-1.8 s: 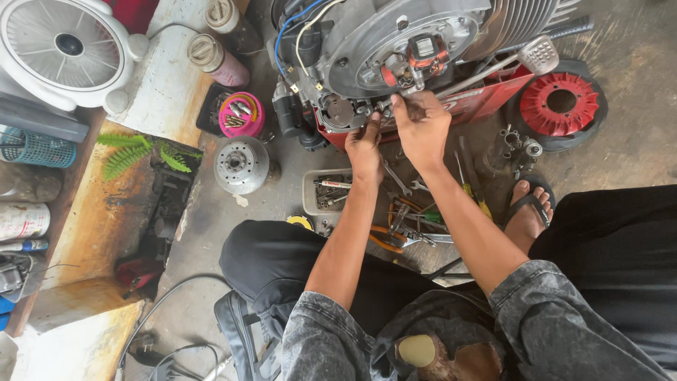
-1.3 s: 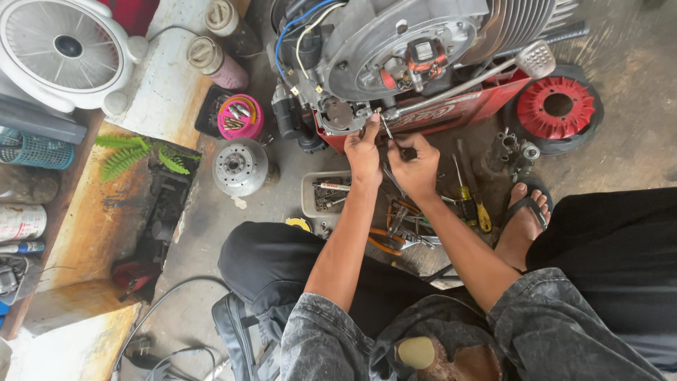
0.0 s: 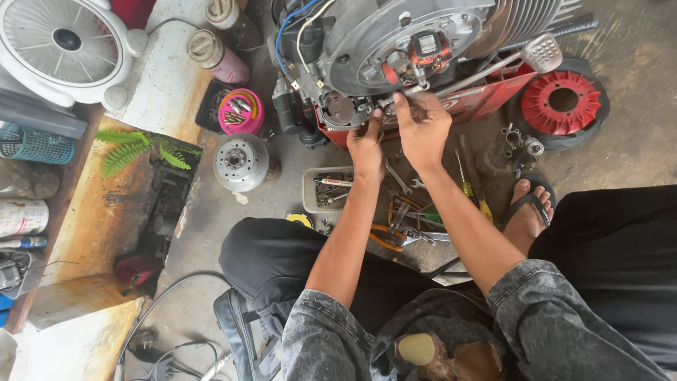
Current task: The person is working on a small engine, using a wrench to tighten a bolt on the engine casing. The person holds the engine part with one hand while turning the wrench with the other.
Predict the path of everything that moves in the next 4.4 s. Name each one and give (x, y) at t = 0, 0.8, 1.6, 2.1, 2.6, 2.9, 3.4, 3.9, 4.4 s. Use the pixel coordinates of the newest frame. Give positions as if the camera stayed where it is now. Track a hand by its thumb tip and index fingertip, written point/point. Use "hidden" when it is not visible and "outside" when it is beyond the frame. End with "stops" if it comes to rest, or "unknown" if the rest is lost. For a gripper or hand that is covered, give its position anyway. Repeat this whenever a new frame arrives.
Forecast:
small metal wrench: (408, 102) (391, 135) (407, 110) (404, 119) (392, 134) (390, 136) (390, 133) (392, 128) (411, 101)
right hand: (398, 97)/(402, 99) (390, 137)/(390, 141) (400, 107)/(401, 109) (402, 120)/(406, 121) (391, 135)/(392, 138) (387, 139)/(388, 143) (386, 132)/(384, 135) (387, 127)/(387, 128) (398, 94)/(400, 98)

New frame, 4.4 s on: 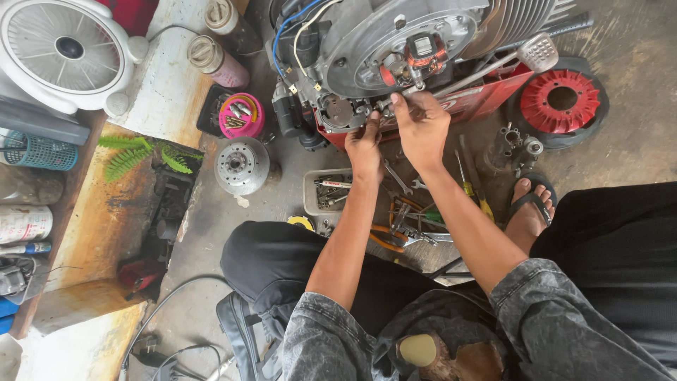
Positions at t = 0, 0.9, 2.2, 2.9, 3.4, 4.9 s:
small metal wrench: (407, 103) (389, 136) (412, 109) (389, 137) (393, 129) (390, 137)
right hand: (395, 97)/(397, 100) (385, 134)/(385, 137) (407, 107)/(409, 106) (388, 137)/(385, 139) (392, 130)/(392, 128) (388, 135)/(387, 138)

